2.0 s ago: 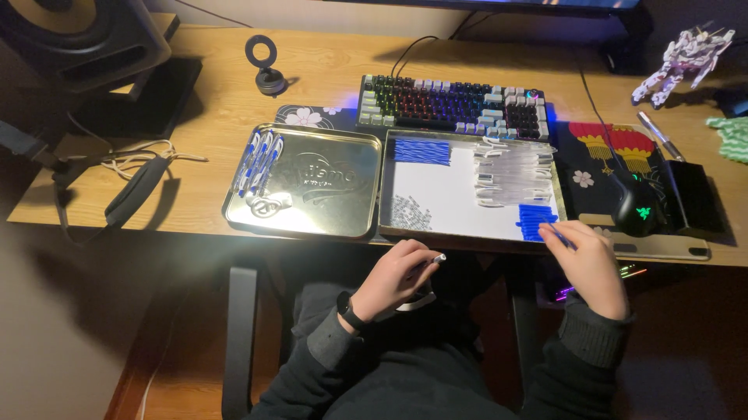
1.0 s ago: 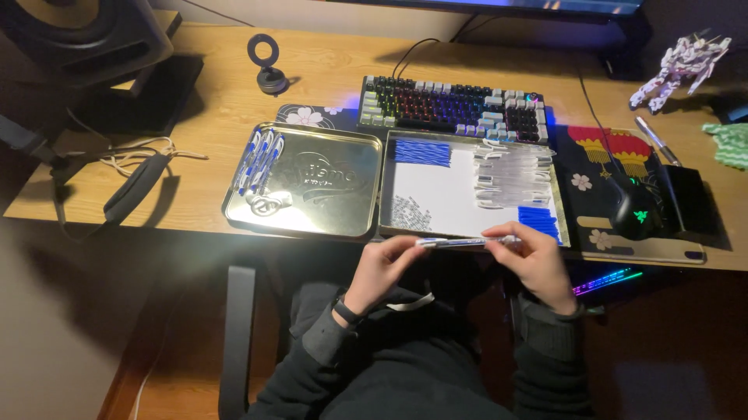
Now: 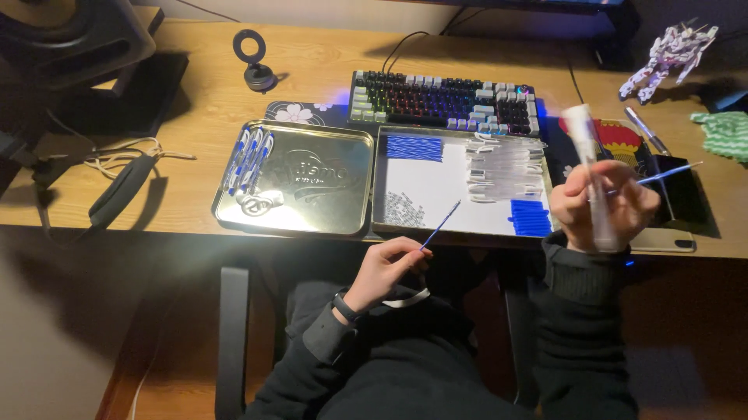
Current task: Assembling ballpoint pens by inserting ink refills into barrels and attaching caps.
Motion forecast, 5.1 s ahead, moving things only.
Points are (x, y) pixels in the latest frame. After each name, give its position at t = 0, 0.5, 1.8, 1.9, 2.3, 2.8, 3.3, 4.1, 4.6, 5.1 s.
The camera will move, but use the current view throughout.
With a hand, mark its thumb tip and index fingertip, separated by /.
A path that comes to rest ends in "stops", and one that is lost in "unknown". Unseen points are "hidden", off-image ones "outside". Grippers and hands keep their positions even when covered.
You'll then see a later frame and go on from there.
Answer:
clear pen barrel with white clip: (591, 177) (524, 154) (504, 169) (503, 169) hidden hidden hidden hidden hidden hidden
blue ink refill: (439, 226) (440, 223) (441, 219) (440, 218) (443, 224) (476, 281) (475, 278) (445, 159) (414, 140) (465, 205)
thin blue rod tool: (660, 175) (559, 155) (517, 161) (519, 161) (486, 197) (437, 180) (419, 189) (472, 145) (414, 126) (467, 199)
small metal spring: (457, 205) (457, 200) (459, 194) (459, 194) (461, 200) (424, 199) (412, 204) (455, 219) (455, 219) hidden
left hand: (421, 252)/(430, 255) (422, 251)/(429, 255) (421, 250)/(426, 254) (421, 250)/(426, 254) (423, 251)/(428, 256) (442, 294)/(445, 295) (441, 292)/(444, 292) (418, 249)/(434, 256) stops
right hand: (572, 181)/(584, 180) (526, 169)/(525, 158) (512, 176)/(511, 170) (512, 174)/(513, 167) (467, 202)/(458, 194) (425, 195)/(420, 189) (412, 206)/(412, 202) (435, 161)/(443, 142) (415, 139)/(421, 141) (469, 218)/(489, 215)

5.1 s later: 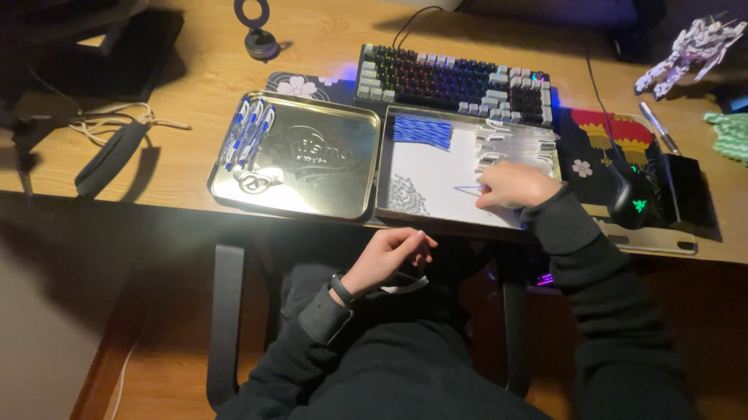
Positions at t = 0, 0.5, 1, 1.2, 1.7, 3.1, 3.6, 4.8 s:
blue ink refill: (469, 192) (435, 208) hidden hidden hidden hidden hidden hidden
thin blue rod tool: (471, 187) (441, 194) (437, 190) (438, 189) (470, 163) (490, 161) (494, 190) (447, 237)
clear pen barrel with white clip: (258, 136) (258, 136) (258, 136) (258, 136) (258, 136) (365, 186) (406, 215) (395, 210)
blue pen plunger: hidden hidden hidden hidden hidden (372, 162) (422, 195) (369, 184)
left hand: (422, 233)/(434, 247) (422, 232)/(434, 245) (423, 232)/(434, 246) (423, 232)/(434, 247) (381, 210)/(398, 193) (359, 206)/(358, 181) (404, 224)/(411, 208) (389, 205)/(392, 191)
right hand: (473, 206)/(492, 204) (444, 215)/(457, 215) (435, 201)/(435, 215) (436, 200)/(431, 212) (461, 176)/(442, 184) (479, 167)/(459, 174) (507, 162)/(477, 163) (418, 224)/(400, 213)

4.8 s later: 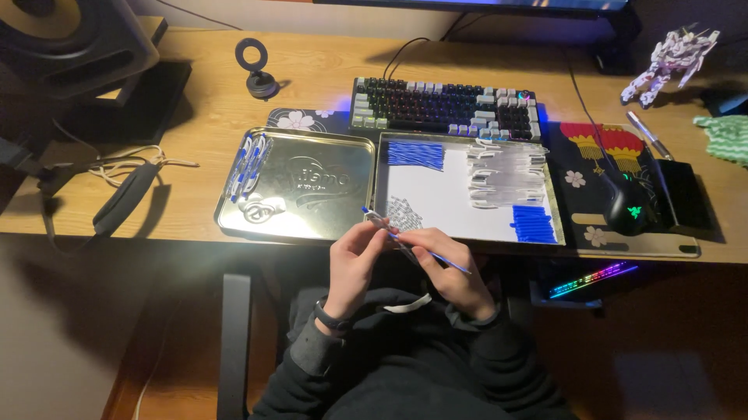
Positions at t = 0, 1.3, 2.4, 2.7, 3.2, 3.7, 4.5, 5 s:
thin blue rod tool: (442, 258) (454, 243) (472, 245) (482, 248) (563, 231) (557, 244) (570, 255) (461, 285)
clear pen barrel with white clip: (392, 234) (404, 252) (423, 257) (430, 265) (430, 271) (432, 271) (422, 264) (421, 262)
blue pen plunger: (366, 211) (393, 234) (433, 247) (445, 246) (543, 220) (536, 234) hidden hidden
left hand: (386, 230)/(388, 217) (404, 249)/(404, 242) (423, 266)/(421, 256) (425, 272)/(434, 265) (426, 277)/(435, 271) (427, 277)/(433, 272) (423, 273)/(428, 260) (413, 255)/(415, 239)
right hand: (413, 247)/(396, 237) (422, 239)/(406, 240) (435, 241)/(428, 239) (448, 240)/(442, 242) (537, 220)/(540, 212) (539, 244)/(534, 233) (544, 246)/(539, 241) (439, 286)/(429, 261)

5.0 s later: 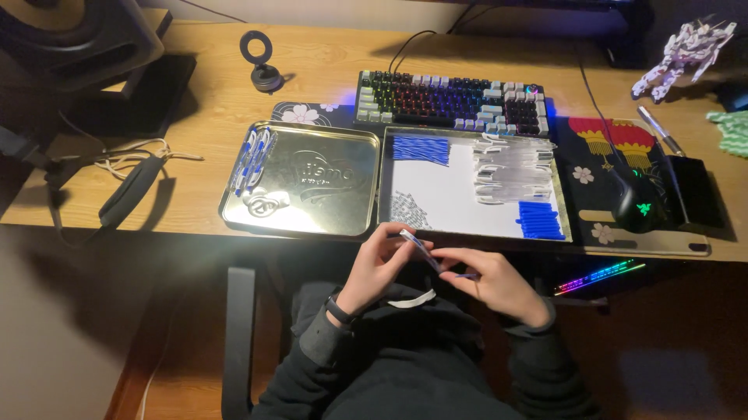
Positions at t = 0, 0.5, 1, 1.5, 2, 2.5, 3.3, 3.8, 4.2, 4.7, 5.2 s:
thin blue rod tool: (464, 275) (489, 247) (574, 209) (680, 162) (581, 146) (591, 140) (528, 164) (535, 161) (519, 169) (488, 185) (438, 189)
clear pen barrel with white clip: (423, 251) (459, 237) (531, 184) (602, 153) (544, 143) (546, 134) (516, 169) (521, 167) hidden hidden hidden
blue ink refill: hidden hidden (444, 238) (431, 226) (432, 222) (433, 221) (434, 221) (435, 220) (440, 226) (435, 225) (459, 253)
left hand: (415, 244)/(418, 229) (434, 260)/(438, 255) (433, 262)/(439, 257) (424, 254)/(432, 252) (423, 253)/(431, 253) (424, 254)/(431, 254) (426, 255)/(433, 251) (427, 254)/(433, 251) (432, 258)/(438, 254) (429, 263)/(435, 259) (437, 278)/(442, 275)
right hand: (441, 276)/(432, 251) (454, 245)/(453, 235) (515, 196)/(506, 184) (615, 149)/(608, 155) (541, 152)/(543, 144) (549, 147)/(543, 142) (523, 167)/(521, 162) (535, 169)/(531, 160) (494, 191)/(484, 183) (447, 193)/(432, 186) (433, 201)/(434, 196)

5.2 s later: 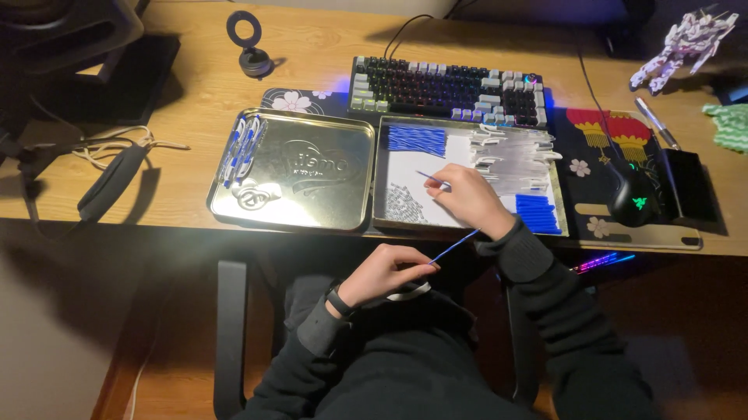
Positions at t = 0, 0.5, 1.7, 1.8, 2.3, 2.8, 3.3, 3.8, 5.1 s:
thin blue rod tool: (434, 180) (455, 208) hidden hidden (407, 146) (411, 167) (413, 169) hidden hidden
blue ink refill: (456, 245) (412, 210) (410, 130) (407, 131) hidden hidden hidden hidden hidden
left hand: (433, 271)/(438, 267) (413, 238)/(424, 236) (430, 265)/(439, 259) (428, 264)/(438, 259) (429, 265)/(436, 262) (382, 401)/(408, 405) (371, 405)/(403, 409) (344, 408)/(348, 409) (375, 382)/(385, 384)
right hand: (428, 191)/(429, 186) (423, 213)/(404, 204) (422, 132)/(418, 131) (416, 132)/(412, 132) (397, 148)/(397, 146) (400, 167)/(397, 166) (400, 168)/(397, 170) (410, 201)/(407, 201) (432, 275)/(422, 276)

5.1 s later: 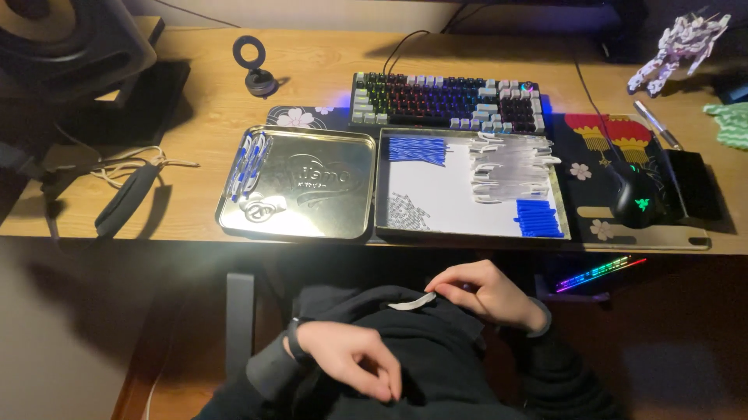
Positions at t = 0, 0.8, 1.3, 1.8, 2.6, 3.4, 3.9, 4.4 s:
thin blue rod tool: hidden (486, 252) (486, 253) (489, 223) (451, 253) (425, 273) (472, 238) (468, 249)
clear pen barrel with white clip: (252, 166) (255, 169) (267, 167) (329, 227) (368, 233) (384, 233) (399, 260) (414, 258)
blue pen plunger: hidden hidden hidden (290, 214) (369, 209) (368, 219) (402, 231) (430, 253)
left hand: (385, 397)/(395, 400) (279, 195)/(274, 184) (263, 184)/(257, 162) (319, 217)/(308, 197) (360, 226)/(382, 245) (385, 233)/(382, 219) (409, 253)/(405, 241) (425, 267)/(421, 252)
right hand: (438, 289)/(428, 290) (466, 256)/(453, 258) (466, 256)/(453, 258) (469, 230)/(445, 228) (431, 246)/(410, 249) (400, 256)/(390, 241) (470, 228)/(443, 253) (424, 253)/(422, 245)

